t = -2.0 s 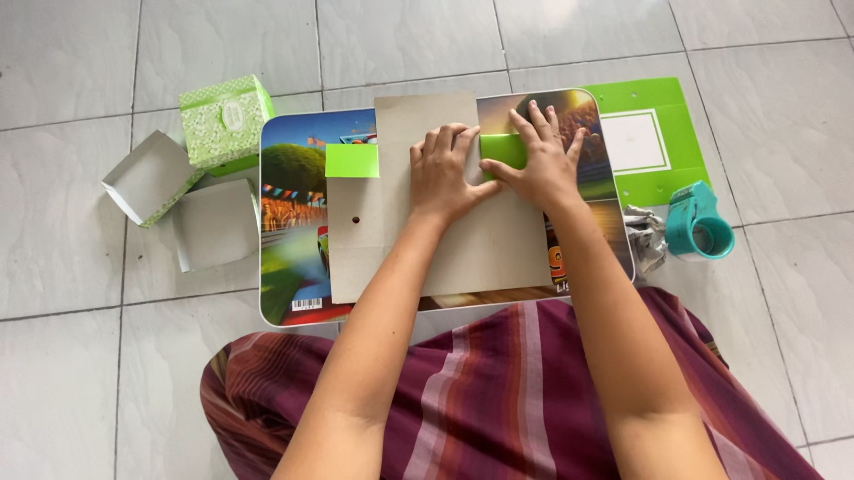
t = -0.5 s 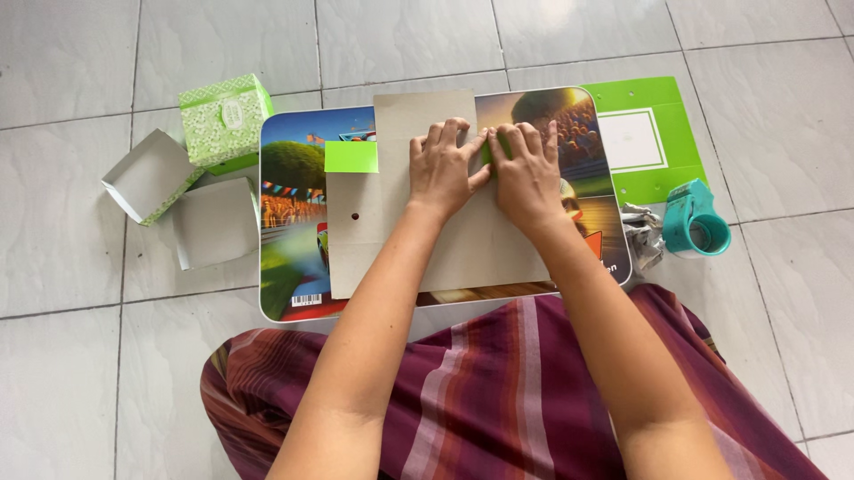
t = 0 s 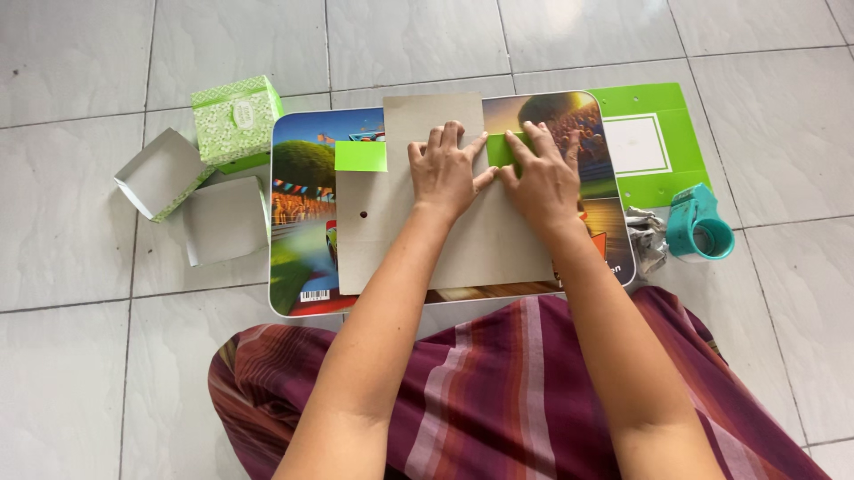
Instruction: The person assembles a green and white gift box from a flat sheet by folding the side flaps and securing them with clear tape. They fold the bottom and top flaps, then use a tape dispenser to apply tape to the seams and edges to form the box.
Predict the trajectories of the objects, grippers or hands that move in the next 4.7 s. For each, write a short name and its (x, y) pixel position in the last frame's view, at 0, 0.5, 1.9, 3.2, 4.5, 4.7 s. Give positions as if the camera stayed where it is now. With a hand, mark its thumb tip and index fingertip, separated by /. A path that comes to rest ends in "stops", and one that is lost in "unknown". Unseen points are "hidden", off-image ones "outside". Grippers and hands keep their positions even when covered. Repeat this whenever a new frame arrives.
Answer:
left hand: (492, 175)/(483, 136) (493, 175)/(481, 137) (490, 176)/(488, 133) (416, 189)/(371, 136) (354, 163)/(356, 154) (355, 165)/(356, 158)
right hand: (502, 167)/(509, 131) (528, 157)/(536, 126) (501, 172)/(497, 133) (499, 155)/(490, 136) (531, 151)/(506, 133) (544, 145)/(510, 124)

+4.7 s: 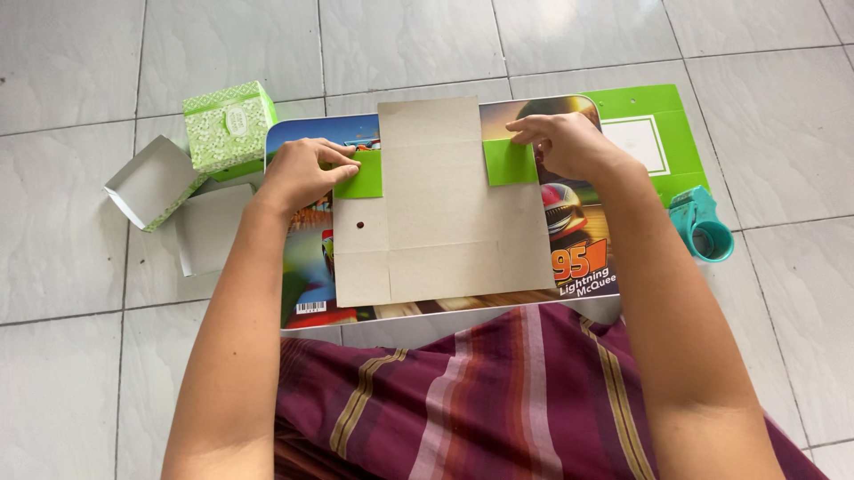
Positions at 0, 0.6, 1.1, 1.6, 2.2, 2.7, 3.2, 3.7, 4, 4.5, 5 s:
green and white cardboard box blank: (436, 211) (450, 207) (438, 205) (436, 204) (442, 201) (445, 202) (439, 220) (442, 226) (449, 227) stops
left hand: (354, 171)/(354, 163) (400, 160)/(396, 131) (404, 176)/(368, 139) (399, 178)/(369, 142) (408, 172)/(371, 143) (415, 169)/(401, 53) (423, 176)/(421, 148) (449, 205)/(422, 157) (449, 198)/(420, 149) (446, 216)/(419, 148) (450, 214)/(403, 150)
right hand: (547, 149)/(512, 127) (511, 162)/(509, 127) (477, 165)/(511, 122) (445, 178)/(491, 132) (467, 154)/(482, 96) (436, 151)/(422, 77) (475, 181)/(454, 142) (452, 194)/(446, 157) (453, 185)/(458, 137) (451, 191)/(425, 153) (470, 163)/(460, 149)

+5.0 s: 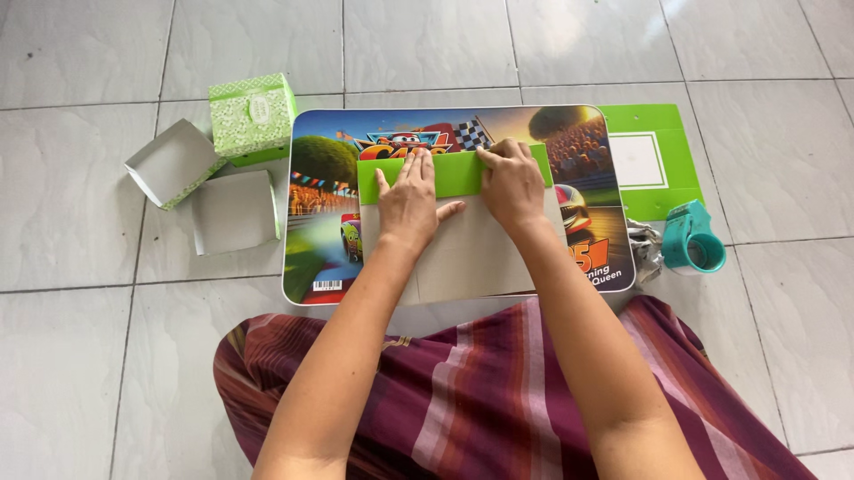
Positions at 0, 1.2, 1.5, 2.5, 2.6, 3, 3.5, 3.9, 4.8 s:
left hand: (464, 209)/(425, 148) (424, 185)/(415, 161) (426, 184)/(418, 155) (490, 189)/(479, 155) (489, 186)/(480, 154) (482, 188)/(477, 155) (483, 201)/(470, 160) (497, 199)/(494, 155) (350, 142)/(358, 122)
right hand: (485, 164)/(477, 151) (446, 187)/(420, 157) (452, 180)/(432, 157) (509, 177)/(503, 154) (511, 178)/(504, 155) (509, 176)/(496, 156) (482, 171)/(505, 136) (516, 180)/(514, 165) (504, 155)/(517, 149)

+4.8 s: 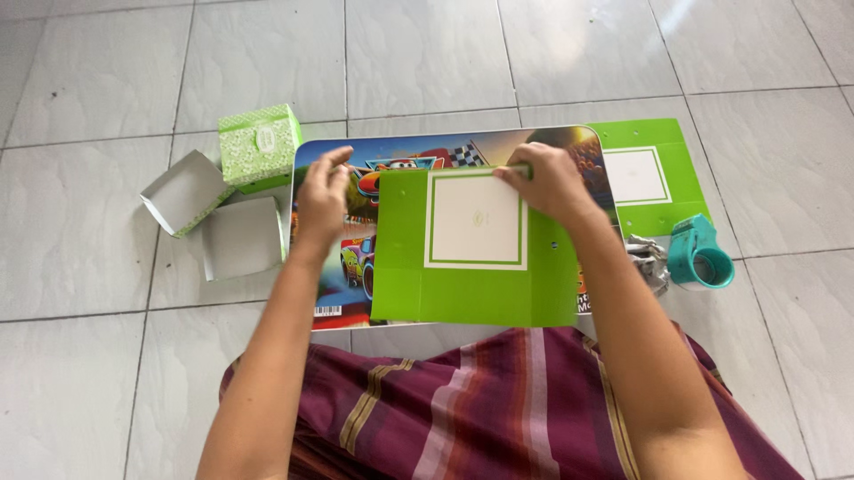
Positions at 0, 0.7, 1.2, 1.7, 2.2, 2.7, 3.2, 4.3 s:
green and white cardboard box blank: (475, 243) (458, 235) (460, 238) (459, 240) (454, 236) (450, 234) (455, 241) (459, 239)
left hand: (343, 163)/(351, 143) (443, 213)/(432, 167) (429, 205)/(406, 168) (419, 205)/(413, 172) (381, 193)/(370, 172) (381, 195)/(365, 176) (426, 199)/(418, 171) (442, 199)/(431, 170)
right hand: (498, 171)/(513, 164) (458, 204)/(467, 167) (498, 184)/(523, 156) (436, 204)/(430, 171) (433, 205)/(427, 173) (438, 202)/(428, 173) (497, 194)/(497, 167) (521, 187)/(522, 160)

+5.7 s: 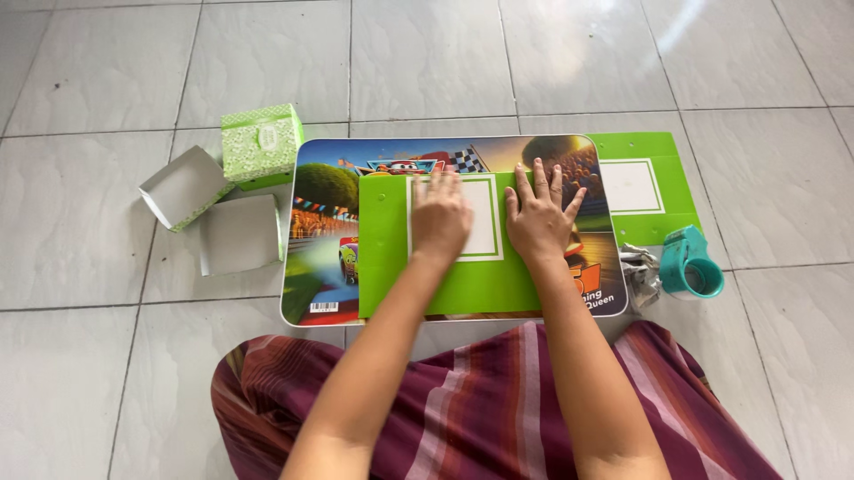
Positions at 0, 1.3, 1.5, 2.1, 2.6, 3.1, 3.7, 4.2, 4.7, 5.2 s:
green and white cardboard box blank: (455, 243) (446, 248) (450, 247) (457, 247) (458, 246) (459, 242) (425, 169) (476, 153) (461, 201) (458, 208)
left hand: (466, 200)/(455, 173) (414, 180)/(408, 178) (414, 178)/(411, 176) (374, 177)/(364, 182) (388, 186)/(382, 181) (390, 181)/(388, 172) (289, 107)/(325, 105) (360, 131)/(359, 103) (409, 210)/(400, 169) (418, 202)/(403, 177)
right hand: (508, 191)/(520, 165) (496, 178)/(506, 179) (509, 178)/(520, 177) (529, 171)/(536, 175) (528, 160)/(530, 159) (449, 175)/(459, 161) (422, 223)/(399, 179) (551, 131)/(553, 111) (461, 205)/(480, 167) (492, 260)/(446, 238)

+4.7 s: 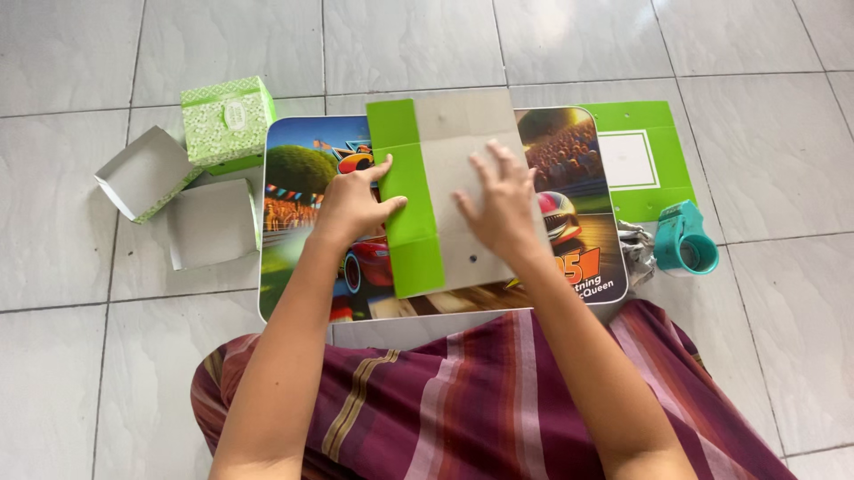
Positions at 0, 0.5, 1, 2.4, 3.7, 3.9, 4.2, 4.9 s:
green and white cardboard box blank: (456, 191) (454, 199) (448, 194) (443, 215) (479, 218) (473, 219) (474, 219) (449, 204)
left hand: (401, 202)/(390, 156) (411, 193)/(393, 165) (422, 202)/(404, 164) (475, 137)/(478, 137) (404, 163)/(407, 151) (408, 155)/(410, 152) (407, 150)/(410, 152) (439, 219)/(443, 121)
right hand: (456, 195)/(476, 154) (491, 254)/(441, 231) (455, 166)/(465, 124) (495, 135)/(497, 129) (434, 175)/(429, 145) (422, 163)/(423, 152) (419, 161)/(424, 152) (477, 172)/(476, 143)

